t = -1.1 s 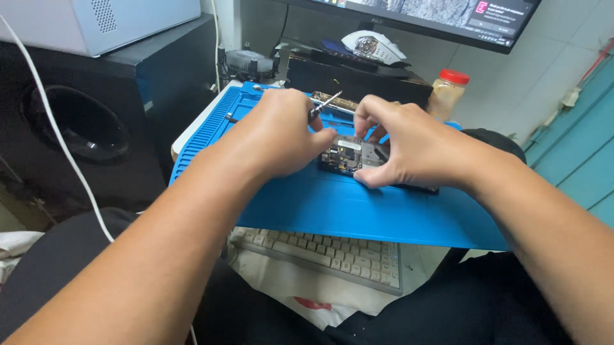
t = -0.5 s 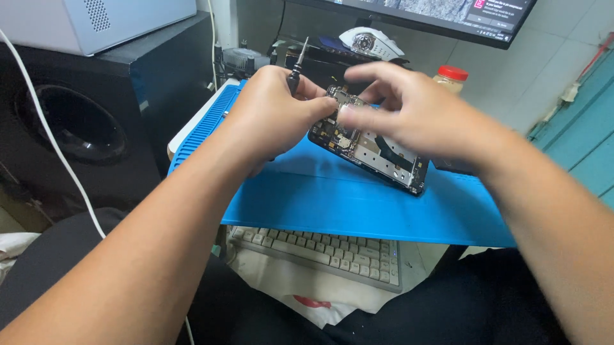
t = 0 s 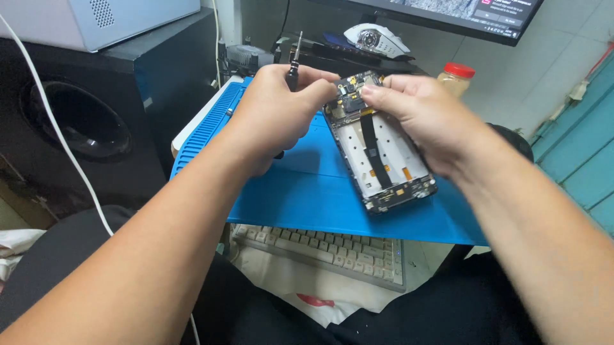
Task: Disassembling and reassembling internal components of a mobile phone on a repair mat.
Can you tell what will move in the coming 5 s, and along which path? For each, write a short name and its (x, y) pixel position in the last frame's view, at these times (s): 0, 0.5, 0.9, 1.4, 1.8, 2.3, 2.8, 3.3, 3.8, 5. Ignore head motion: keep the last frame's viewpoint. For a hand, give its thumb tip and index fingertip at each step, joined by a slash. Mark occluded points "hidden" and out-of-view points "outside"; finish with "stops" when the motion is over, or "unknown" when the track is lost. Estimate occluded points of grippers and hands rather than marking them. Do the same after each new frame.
opened mobile phone: (378, 142) (374, 146) (369, 149) (373, 140) (370, 143) (367, 146) (367, 149) (370, 149) (367, 150) (370, 145)
left hand: (330, 86)/(341, 88) (337, 89)/(326, 98) (337, 85)/(338, 97) (332, 96)/(333, 94) (341, 102)/(336, 100) (327, 112)/(332, 110) (337, 110)/(330, 112) (343, 110)/(329, 111) (329, 104)/(325, 123) (330, 103)/(336, 113)
right hand: (360, 93)/(358, 101) (345, 90)/(364, 106) (352, 94)/(363, 107) (379, 95)/(373, 97) (379, 90)/(371, 92) (375, 95)/(369, 96) (371, 95)/(363, 99) (371, 96)/(366, 99) (371, 96)/(370, 104) (377, 92)/(373, 99)

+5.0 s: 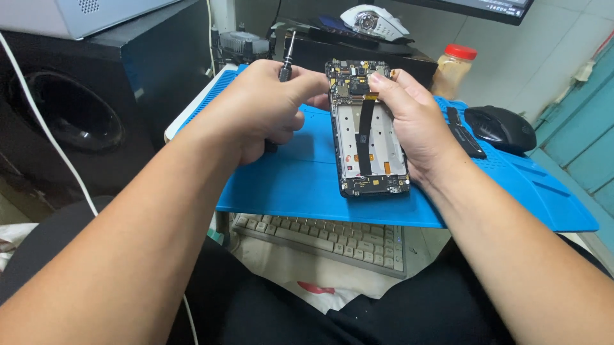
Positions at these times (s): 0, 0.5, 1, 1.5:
left hand: (323, 87)/(330, 97) (325, 80)/(319, 103) (324, 86)/(328, 98) (329, 86)/(331, 96)

